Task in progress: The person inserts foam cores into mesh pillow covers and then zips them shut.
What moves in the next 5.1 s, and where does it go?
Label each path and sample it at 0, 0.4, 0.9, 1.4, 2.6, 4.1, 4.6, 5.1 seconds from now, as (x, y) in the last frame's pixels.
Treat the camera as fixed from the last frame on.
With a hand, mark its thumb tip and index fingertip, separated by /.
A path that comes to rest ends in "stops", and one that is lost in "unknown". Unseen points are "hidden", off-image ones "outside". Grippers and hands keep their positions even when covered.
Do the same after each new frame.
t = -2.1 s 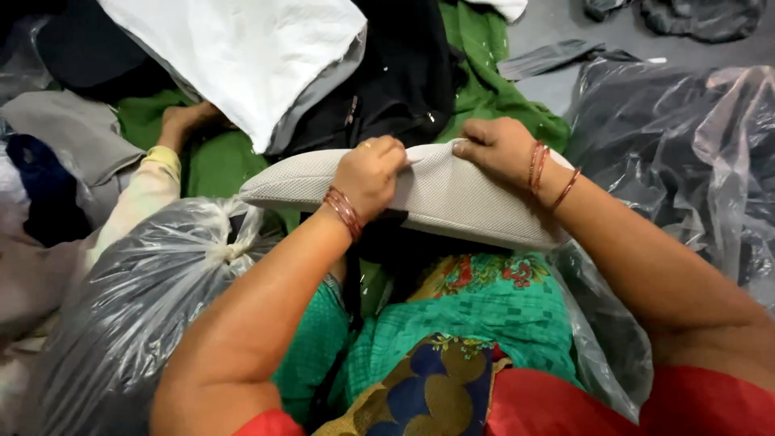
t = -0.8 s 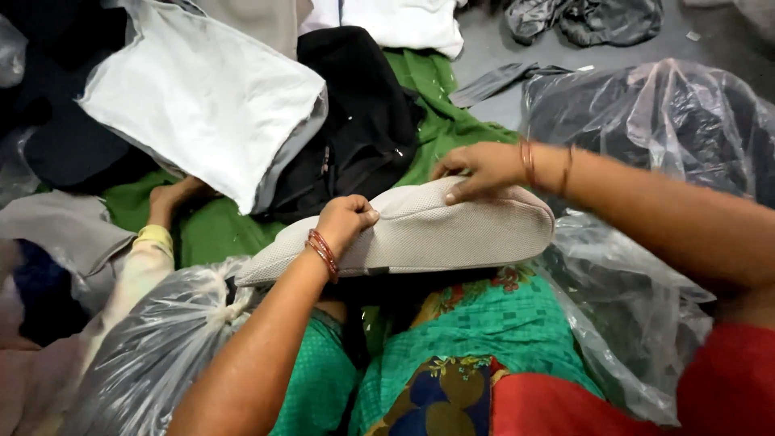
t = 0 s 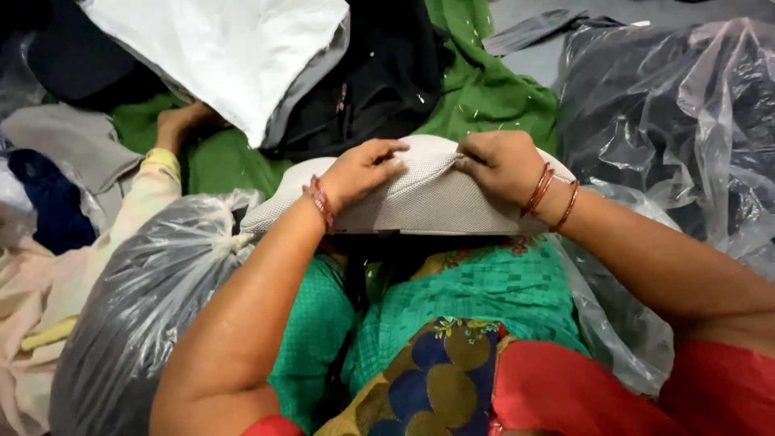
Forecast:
light grey mesh-covered foam pillow: (406, 194) (405, 192) (406, 185) (398, 179) (399, 190) (397, 196) (407, 187) (414, 175)
left hand: (402, 169)/(402, 159) (419, 182)/(416, 177) (415, 165)/(413, 169) (412, 165)/(412, 169) (440, 209)/(438, 178) (455, 222)/(452, 212) (438, 200)/(436, 201) (441, 183)/(436, 188)
right hand: (456, 165)/(463, 156) (452, 188)/(455, 178) (455, 171)/(453, 169) (483, 208)/(482, 165) (468, 189)/(472, 182) (470, 207)/(473, 198) (461, 198)/(467, 191) (460, 186)/(466, 179)

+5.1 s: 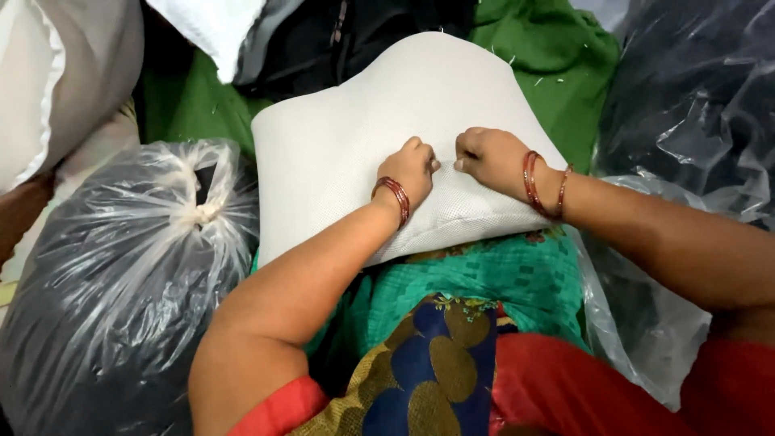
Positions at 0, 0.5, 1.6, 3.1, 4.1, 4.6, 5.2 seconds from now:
light grey mesh-covered foam pillow: (406, 151) (393, 159) (401, 177) (380, 180) (436, 308) (423, 328) (434, 341)
left hand: (435, 161)/(430, 166) (426, 175)/(421, 172) (400, 193)/(385, 154) (447, 226)/(454, 219) (502, 138)/(509, 124) (478, 212)/(464, 198) (501, 212)/(493, 211)
right hand: (456, 167)/(464, 160) (454, 166)/(455, 158) (431, 88)/(433, 59) (504, 228)/(515, 213) unknown

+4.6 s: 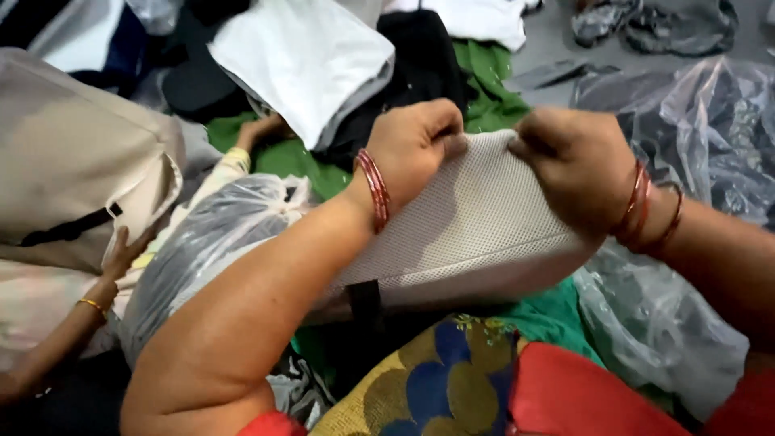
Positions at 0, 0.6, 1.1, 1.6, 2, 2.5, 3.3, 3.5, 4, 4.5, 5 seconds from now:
light grey mesh-covered foam pillow: (436, 236) (443, 246) (436, 239) (413, 189) (396, 208) (391, 211) (397, 212) (397, 211) (403, 210) stops
left hand: (467, 146)/(458, 137) (486, 160)/(482, 161) (490, 148)/(480, 136) (465, 172)/(471, 164) (439, 263)/(441, 252) (435, 257)/(436, 253) (435, 242)/(433, 243) (436, 243)/(434, 245) (443, 254)/(437, 248) (443, 263)/(439, 261) (436, 249)/(436, 236)
right hand: (512, 151)/(521, 139) (510, 191)/(506, 158) (510, 146)/(512, 142) (499, 179)/(506, 173) (458, 269)/(462, 265) (456, 279)/(461, 275) (452, 256)/(456, 248) (449, 247)/(455, 244) (491, 256)/(489, 248) (480, 283)/(480, 266) (484, 257)/(488, 252)

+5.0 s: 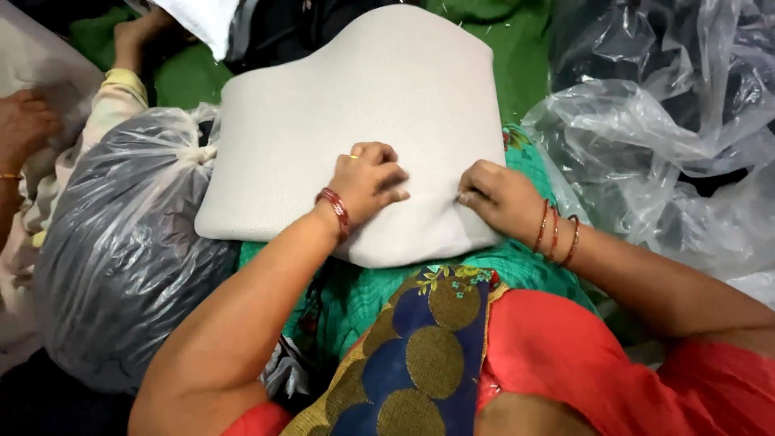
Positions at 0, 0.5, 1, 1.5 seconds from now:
left hand: (406, 191)/(404, 175) (399, 162)/(394, 158) (389, 181)/(387, 163) (379, 198)/(388, 169)
right hand: (463, 196)/(468, 188) (442, 228)/(426, 206) (416, 175)/(393, 152) (383, 94)/(369, 70)

